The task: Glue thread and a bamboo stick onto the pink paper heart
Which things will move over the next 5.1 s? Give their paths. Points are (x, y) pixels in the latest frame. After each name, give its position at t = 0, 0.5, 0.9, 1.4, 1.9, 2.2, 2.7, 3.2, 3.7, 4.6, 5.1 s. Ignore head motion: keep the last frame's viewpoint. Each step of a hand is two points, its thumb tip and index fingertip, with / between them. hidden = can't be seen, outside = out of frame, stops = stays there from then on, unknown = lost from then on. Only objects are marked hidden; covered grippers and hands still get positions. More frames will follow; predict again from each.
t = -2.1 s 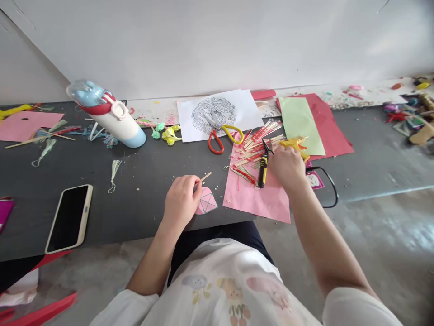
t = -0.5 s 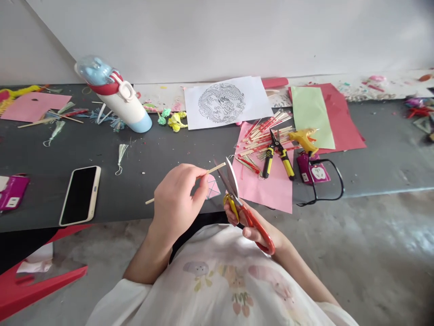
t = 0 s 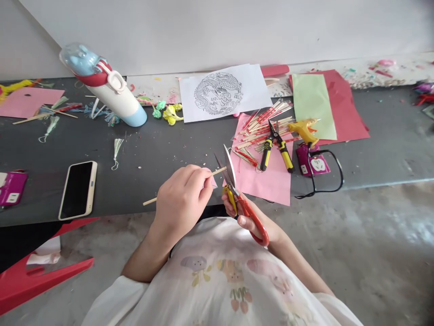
right hand: (238, 219)/(223, 202) (228, 215)/(222, 192) (226, 201)/(229, 204) (224, 202)/(235, 209) (235, 211)/(225, 203) (238, 214)/(220, 202) (233, 217)/(222, 202) unknown

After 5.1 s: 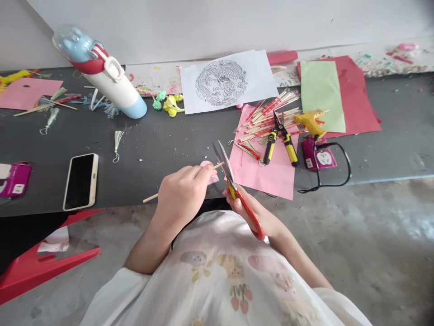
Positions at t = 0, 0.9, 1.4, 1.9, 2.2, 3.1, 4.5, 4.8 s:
right hand: (232, 201)/(226, 199) (228, 194)/(232, 203) (230, 195)/(227, 199) (225, 195)/(239, 204) (225, 197)/(239, 206) (228, 191)/(231, 200) (230, 188)/(236, 200) (228, 190)/(242, 202)

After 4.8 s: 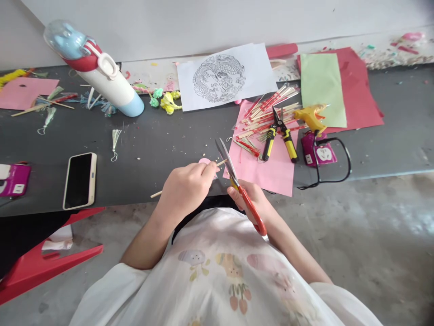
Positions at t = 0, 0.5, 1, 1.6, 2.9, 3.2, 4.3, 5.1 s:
left hand: (211, 170)/(212, 169) (209, 168)/(213, 170) (206, 170)/(212, 170) (215, 166)/(215, 165) (212, 167)/(215, 172) (216, 166)/(216, 175) (220, 163)/(220, 165) (220, 168)/(219, 171)
right hand: (225, 188)/(240, 199) (227, 188)/(228, 194) (225, 187)/(238, 202) (225, 186)/(237, 201) (224, 187)/(235, 197) (225, 189)/(232, 196) (229, 187)/(231, 192) (227, 190)/(239, 203)

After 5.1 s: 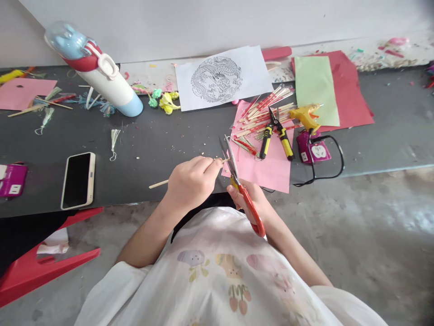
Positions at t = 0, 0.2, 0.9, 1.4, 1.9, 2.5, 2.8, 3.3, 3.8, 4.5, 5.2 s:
left hand: (218, 164)/(217, 168) (216, 164)/(216, 168) (215, 166)/(219, 167) (215, 164)/(218, 167) (215, 164)/(215, 171) (217, 163)/(216, 167) (216, 165)/(217, 169) (215, 166)/(216, 169) (209, 165)/(211, 170) (213, 166)/(214, 168) (217, 166)/(219, 166)

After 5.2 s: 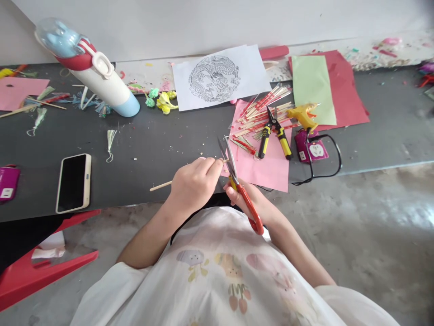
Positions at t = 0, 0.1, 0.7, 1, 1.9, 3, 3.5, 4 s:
thin bamboo stick: (189, 175) (189, 175) (189, 175) (189, 174) (189, 173) (198, 172) stops
right hand: (224, 188)/(231, 196) (224, 186)/(232, 197) (225, 185)/(236, 200) (223, 187)/(234, 198) (223, 186)/(235, 197) (229, 190)/(248, 196) (227, 190)/(243, 198) (228, 188)/(241, 199)

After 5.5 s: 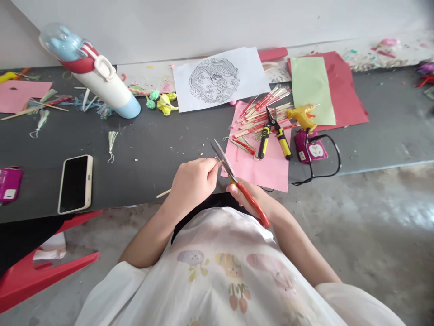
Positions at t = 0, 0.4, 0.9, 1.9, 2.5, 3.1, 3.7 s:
thin bamboo stick: (191, 178) (191, 178) (193, 179) (197, 177) (191, 178) (189, 178) (182, 173)
left hand: (218, 165)/(210, 179) (217, 166)/(210, 180) (218, 165)/(217, 177) (222, 168)/(219, 181) (211, 170)/(215, 169) (211, 170)/(213, 172) (208, 166)/(210, 167)
right hand: (226, 187)/(234, 195) (222, 188)/(235, 195) (222, 187)/(241, 196) (222, 192)/(238, 198) (224, 184)/(233, 199) (221, 185)/(233, 197) (215, 186)/(229, 193)

